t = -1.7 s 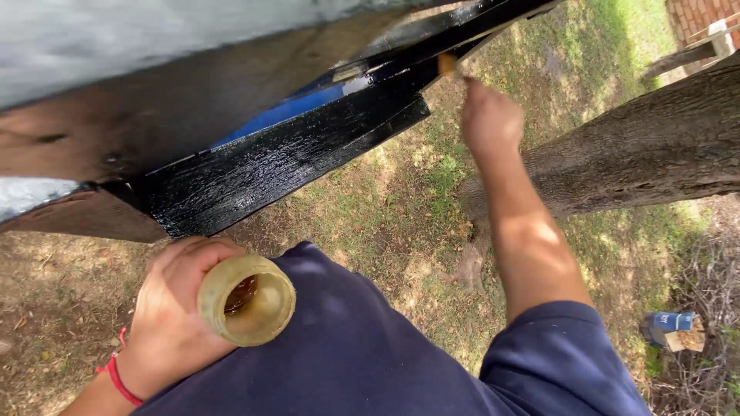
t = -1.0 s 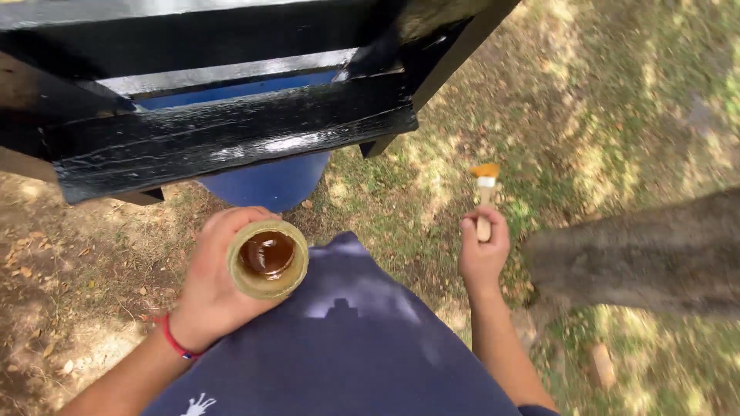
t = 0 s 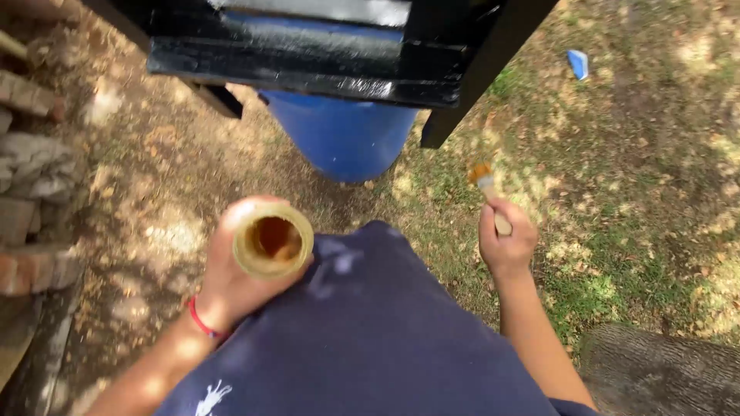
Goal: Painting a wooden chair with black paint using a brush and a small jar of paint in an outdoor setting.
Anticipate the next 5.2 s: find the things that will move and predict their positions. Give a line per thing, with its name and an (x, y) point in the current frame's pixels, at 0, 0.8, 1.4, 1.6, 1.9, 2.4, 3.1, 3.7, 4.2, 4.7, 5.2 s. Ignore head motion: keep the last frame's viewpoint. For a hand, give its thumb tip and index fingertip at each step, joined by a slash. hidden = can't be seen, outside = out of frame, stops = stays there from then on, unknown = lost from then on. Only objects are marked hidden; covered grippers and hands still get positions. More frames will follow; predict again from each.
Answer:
small glass jar: (272, 240) (249, 241) (203, 263) (160, 282) (107, 305) outside outside outside outside (164, 186) (199, 135)
wooden-handled paintbrush: (490, 198) (452, 212) (418, 220) (389, 248) (328, 276) outside outside outside outside (196, 185) (265, 120)
left hand: (300, 271)/(273, 199) (298, 251)/(253, 217) (248, 272)/(202, 248) (196, 300)/(160, 264) (130, 331)/(118, 277) outside outside outside outside (175, 196)/(154, 160) (227, 146)/(200, 121)
right hand: (488, 207)/(485, 205) (472, 216)/(460, 208) (437, 223)/(429, 218) (409, 252)/(401, 247) (341, 282)/(338, 276) outside outside unknown

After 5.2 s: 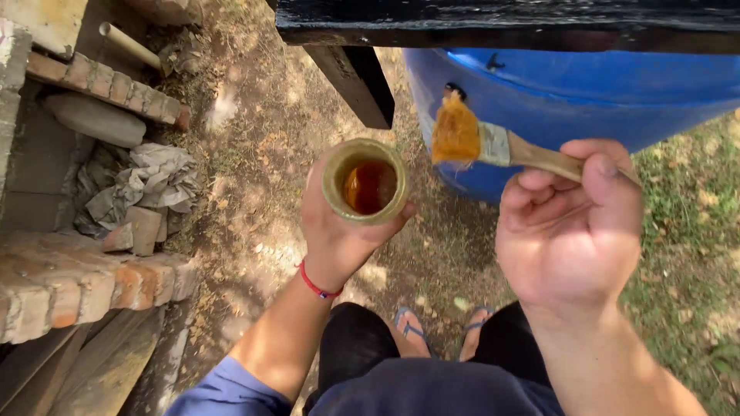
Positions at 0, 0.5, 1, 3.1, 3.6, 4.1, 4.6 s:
small glass jar: (363, 184) (358, 214) (348, 225) (387, 265) (388, 260) stops
wooden-handled paintbrush: (530, 155) (434, 43) (451, 45) hidden (389, 63) (383, 41) (385, 56)
left hand: (414, 206)/(368, 155) (394, 230)/(360, 195) (380, 239)/(351, 207) (403, 272)/(388, 254) (403, 266)/(390, 248) stops
right hand: (593, 161)/(573, 152) (449, 46)/(440, 38) (405, 27)/(398, 58) unknown

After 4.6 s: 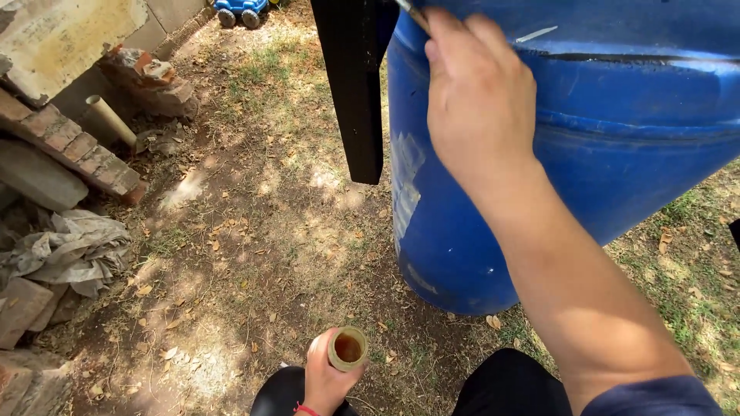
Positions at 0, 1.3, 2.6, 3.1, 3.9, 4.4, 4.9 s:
small glass jar: (346, 350) (352, 343) (344, 343) (368, 335) (429, 238) (431, 239) (426, 224)
wooden-handled paintbrush: (417, 16) hidden hidden (635, 209) (577, 372) (496, 303) (508, 296)
left hand: (368, 358)/(353, 333) (371, 354)/(353, 327) (366, 354)/(350, 329) (392, 352)/(372, 319) (433, 234)/(430, 208) (433, 219)/(431, 206) (426, 199)/(426, 190)
right hand: (433, 46)/(425, 17) (453, 47)/(449, 51) (445, 32)/(450, 42) (616, 229)/(597, 221) outside/(600, 392) (510, 356)/(511, 317) (515, 341)/(516, 302)

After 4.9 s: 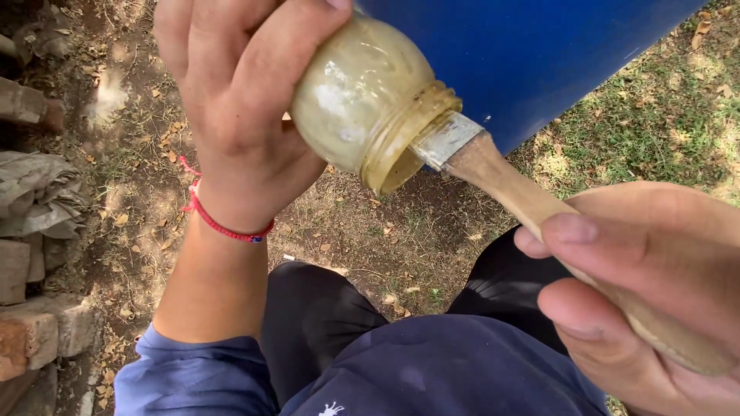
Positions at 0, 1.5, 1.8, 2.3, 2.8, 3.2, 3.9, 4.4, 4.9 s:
small glass jar: (353, 87) (418, 137) (429, 194) (398, 199) (397, 199) (400, 199) (400, 201) (403, 198) (409, 197)
wooden-handled paintbrush: (518, 194) outside hidden hidden hidden hidden hidden hidden hidden
left hand: (340, 29)/(332, 3) (426, 164)/(401, 102) (439, 218)/(422, 172) (413, 222)/(396, 179) (408, 222)/(396, 181) (411, 222)/(399, 181) (411, 222)/(400, 185) (412, 223)/(400, 186) (417, 222)/(406, 188)

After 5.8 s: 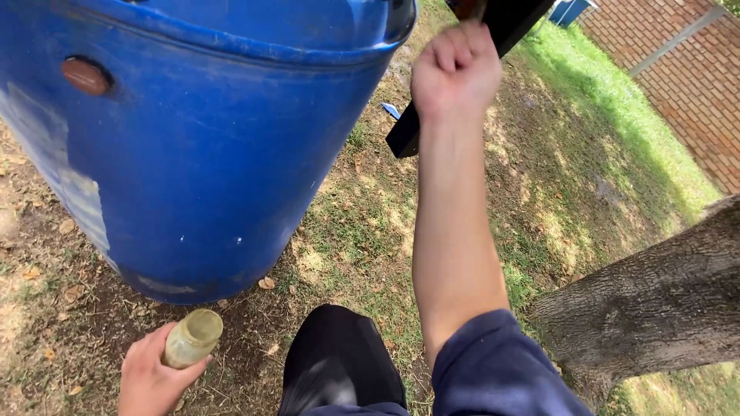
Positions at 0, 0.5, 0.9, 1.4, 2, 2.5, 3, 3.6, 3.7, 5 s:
wooden-handled paintbrush: (476, 14) (484, 12) (476, 12) outside (547, 14) (569, 40) (560, 51) (518, 65) (500, 85) (436, 86)
left hand: (210, 364)/(182, 332) (208, 368)/(183, 339) (207, 367)/(183, 339) (204, 363)/(178, 335) (204, 367)/(179, 334) (203, 365)/(176, 331) (205, 363)/(176, 330) (216, 358)/(193, 325) stops
right hand: (479, 27)/(486, 47) (488, 18)/(492, 21) (480, 19)/(480, 25) outside/(525, 1) (541, 7)/(542, 16) (564, 56)/(548, 68) (561, 67)/(553, 93) (515, 87)/(500, 85) (507, 100)/(489, 100) (429, 101)/(425, 97)

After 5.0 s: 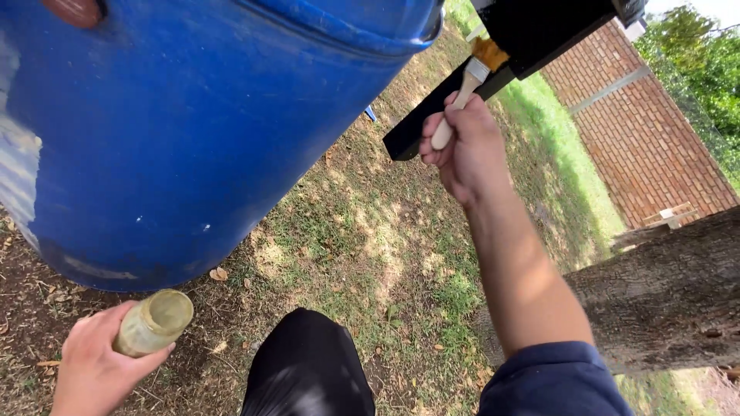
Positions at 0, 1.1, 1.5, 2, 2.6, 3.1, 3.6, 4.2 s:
small glass jar: (151, 324) (140, 329) (135, 326) (131, 327) outside hidden hidden hidden
wooden-handled paintbrush: (466, 91) (511, 27) (462, 60) (468, 116) (608, 134) (724, 16) hidden outside
left hand: (171, 351)/(144, 309) (161, 357)/(130, 313) (157, 354)/(127, 312) (156, 350)/(126, 311) outside/(136, 415) outside unknown
right hand: (455, 105)/(452, 100) (485, 20)/(488, 24) (443, 71)/(446, 66) (440, 123)/(436, 123) (595, 139)/(574, 148) (731, 27)/(681, 58) unknown

